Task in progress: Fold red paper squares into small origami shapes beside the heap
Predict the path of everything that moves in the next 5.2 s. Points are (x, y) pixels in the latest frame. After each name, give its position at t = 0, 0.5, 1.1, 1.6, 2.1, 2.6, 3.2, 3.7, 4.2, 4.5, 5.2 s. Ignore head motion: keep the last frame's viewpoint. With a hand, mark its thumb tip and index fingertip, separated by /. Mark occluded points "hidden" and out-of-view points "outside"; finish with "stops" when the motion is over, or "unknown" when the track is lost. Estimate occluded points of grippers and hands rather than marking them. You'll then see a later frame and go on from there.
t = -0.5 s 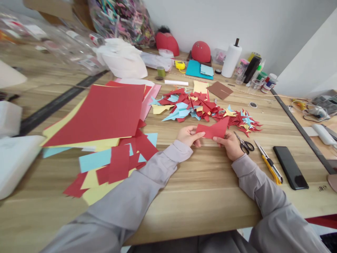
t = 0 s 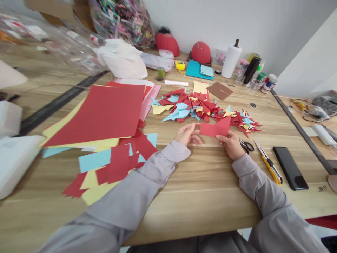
small folded red paper: (216, 129) (215, 129) (217, 129) (214, 131) (209, 133) (209, 133) (209, 133) (210, 133) (210, 135) (209, 133) (211, 130)
left hand: (199, 123)/(201, 125) (205, 135)/(201, 128) (207, 142)/(210, 140) (210, 145)/(212, 147) (206, 140)/(209, 141) (205, 140)/(208, 142) (205, 139)/(208, 141) (204, 138)/(206, 141) (206, 134)/(204, 134) (204, 133)/(204, 133) (204, 135)/(206, 134)
right hand: (216, 136)/(218, 134) (216, 137)/(217, 135) (217, 136)/(218, 135) (212, 140)/(212, 139) (210, 143)/(208, 141) (212, 142)/(212, 145) (217, 140)/(216, 142) (221, 139)/(221, 142) (215, 137)/(218, 129) (218, 137)/(216, 138) (218, 139)/(214, 139)

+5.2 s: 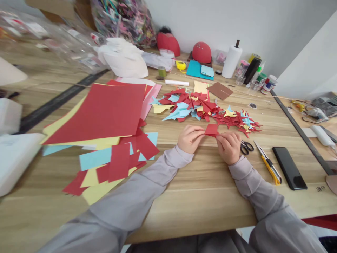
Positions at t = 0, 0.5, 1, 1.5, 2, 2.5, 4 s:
small folded red paper: (212, 130) (211, 132) (210, 133) (209, 135) (209, 142) (211, 137) (209, 133)
left hand: (204, 134)/(207, 134) (205, 135)/(206, 133) (204, 137)/(208, 137) (207, 141)/(211, 140) (208, 141)/(210, 141) (208, 144)/(210, 143) (195, 131)/(200, 129)
right hand: (218, 139)/(214, 139) (217, 139)/(215, 139) (216, 139)/(216, 136) (215, 141)/(211, 141) (213, 144)/(208, 143) (212, 144)/(209, 144) (219, 140)/(216, 140)

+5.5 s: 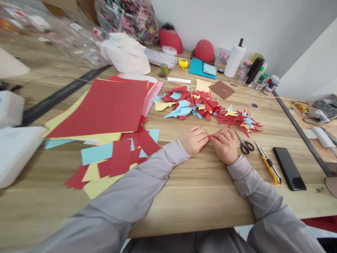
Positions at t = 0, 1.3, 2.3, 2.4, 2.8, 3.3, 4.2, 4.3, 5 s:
small folded red paper: (210, 138) (213, 134) (209, 129) (210, 131) (212, 130) (211, 128) (211, 132) (211, 130) (212, 135)
left hand: (208, 140)/(209, 140) (206, 139)/(210, 139) (201, 135)/(206, 135) (203, 137)/(208, 137) (200, 132)/(207, 131) (195, 128)/(204, 124) (205, 137)/(208, 137) (201, 134)/(204, 133) (205, 137)/(210, 135)
right hand: (213, 140)/(209, 139) (213, 140)/(209, 140) (217, 137)/(214, 134) (216, 138)/(213, 137) (217, 136)/(215, 137) (221, 134)/(220, 136) (216, 138)/(213, 139) (219, 136)/(216, 138) (213, 141)/(212, 135)

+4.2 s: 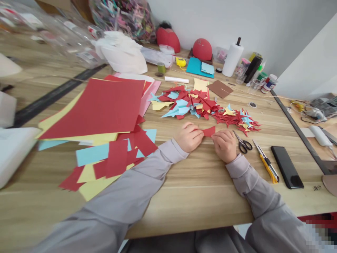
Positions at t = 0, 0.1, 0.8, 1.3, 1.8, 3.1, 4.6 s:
small folded red paper: (209, 131) (209, 130) (210, 134) (206, 135) (208, 141) (207, 129) (207, 135)
left hand: (203, 137)/(206, 136) (199, 133)/(201, 132) (202, 137)/(208, 135) (203, 136)/(206, 134) (206, 140)/(208, 140) (191, 127)/(192, 128) (202, 136)/(204, 136)

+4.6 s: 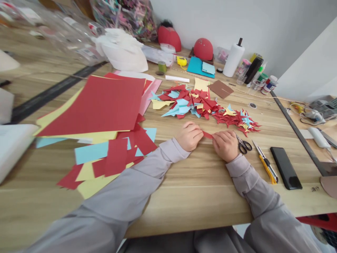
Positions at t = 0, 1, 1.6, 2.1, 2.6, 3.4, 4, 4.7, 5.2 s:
small folded red paper: (207, 135) (208, 134) (206, 139) (204, 136) (199, 130) (200, 132) (203, 135) (199, 132) (198, 130)
yellow utility knife: (266, 164) (266, 164) (266, 164) (250, 156) (211, 137) (209, 138) (214, 137) stops
left hand: (202, 135)/(204, 136) (204, 137)/(206, 136) (204, 137)/(205, 136) (203, 138)/(204, 138) (199, 133)/(201, 133) (201, 134)/(201, 135) (201, 137)/(203, 137) (207, 143)/(206, 135) (207, 143)/(209, 137)
right hand: (214, 138)/(211, 137) (212, 139)/(210, 138) (254, 150)/(253, 143) (252, 152)/(255, 144) (221, 143)/(219, 143) (215, 146)/(217, 145) (217, 144)/(221, 145) (217, 144)/(220, 144) (217, 144)/(217, 141)

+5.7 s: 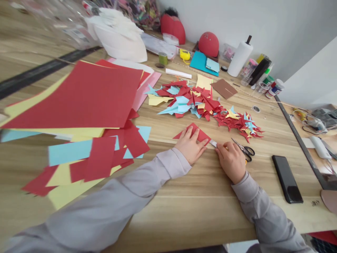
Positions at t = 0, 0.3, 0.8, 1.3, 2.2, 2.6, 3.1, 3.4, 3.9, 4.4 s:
small folded red paper: (199, 132) (198, 132) (198, 133) (199, 133) (200, 134) (201, 135) (200, 133) (201, 133) (206, 142) (206, 142)
left hand: (207, 147)/(208, 141) (207, 148)/(208, 141) (206, 148)/(208, 141) (206, 147)/(203, 137) (205, 149)/(202, 137) (206, 145)/(202, 137) (204, 139)/(202, 138) (205, 142)/(203, 139) (205, 145)/(206, 141) (204, 145)/(205, 142)
right hand: (217, 149)/(218, 145) (218, 149)/(218, 146) (220, 149)/(219, 146) (220, 150)/(219, 145) (223, 147)/(222, 145) (225, 147)/(223, 142) (223, 153)/(221, 148) stops

